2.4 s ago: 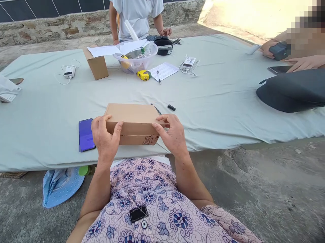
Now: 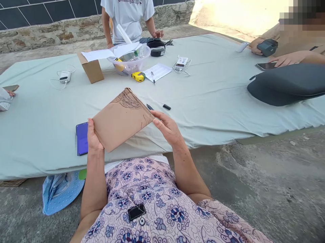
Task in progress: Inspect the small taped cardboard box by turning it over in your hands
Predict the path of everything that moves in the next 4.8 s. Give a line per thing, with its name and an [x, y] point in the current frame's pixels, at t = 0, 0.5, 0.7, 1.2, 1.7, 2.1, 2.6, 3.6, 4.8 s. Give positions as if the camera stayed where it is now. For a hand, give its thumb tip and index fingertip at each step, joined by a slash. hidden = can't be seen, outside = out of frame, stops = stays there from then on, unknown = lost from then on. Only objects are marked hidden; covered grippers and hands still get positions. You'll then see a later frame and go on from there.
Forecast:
taped cardboard box with black scribbles: [122, 119] [138, 111] [131, 109] [133, 104] [134, 105] [138, 118] [134, 112] [132, 113] [130, 112]
left hand: [89, 116]/[102, 116] [113, 118]/[116, 120] [114, 117]/[114, 121] [109, 117]/[118, 118] [110, 119]/[125, 120] [112, 120]/[119, 123] [107, 119]/[111, 118] [109, 120]/[114, 117] [113, 125]/[110, 121]
right hand: [151, 119]/[147, 112] [147, 122]/[171, 98] [130, 136]/[152, 103] [135, 134]/[151, 103] [138, 130]/[151, 102] [172, 112]/[169, 105] [160, 113]/[161, 111] [153, 117]/[155, 114] [147, 119]/[150, 116]

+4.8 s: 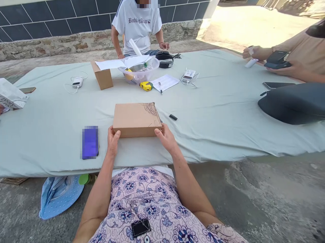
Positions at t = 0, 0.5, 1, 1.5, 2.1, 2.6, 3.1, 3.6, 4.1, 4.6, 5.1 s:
taped cardboard box with black scribbles: [137, 119] [138, 123] [139, 137] [138, 125] [139, 132] [140, 119] [140, 122] [140, 122] [139, 122] [135, 114] [134, 114]
left hand: [119, 131]/[116, 126] [115, 136]/[115, 130] [122, 152]/[114, 140] [123, 147]/[116, 136] [121, 151]/[116, 138] [130, 140]/[131, 132] [130, 141]/[133, 135] [127, 141]/[132, 135] [127, 142]/[131, 132] [127, 142]/[124, 128] [125, 140]/[124, 129]
right hand: [154, 128]/[156, 125] [155, 132]/[157, 129] [156, 152]/[157, 141] [153, 136]/[154, 128] [163, 128]/[159, 117] [156, 102]/[149, 90] [151, 116]/[148, 102] [145, 124]/[149, 108] [144, 125]/[153, 105] [141, 134]/[143, 127] [159, 124]/[157, 118]

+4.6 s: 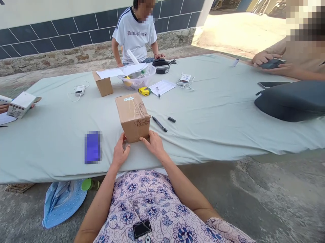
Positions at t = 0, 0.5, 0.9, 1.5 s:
black marker pen: [159, 124] [158, 124] [157, 128] [143, 138]
right hand: [141, 137]/[142, 131] [158, 127]/[156, 121] [162, 132]/[156, 131] [150, 146]/[148, 144]

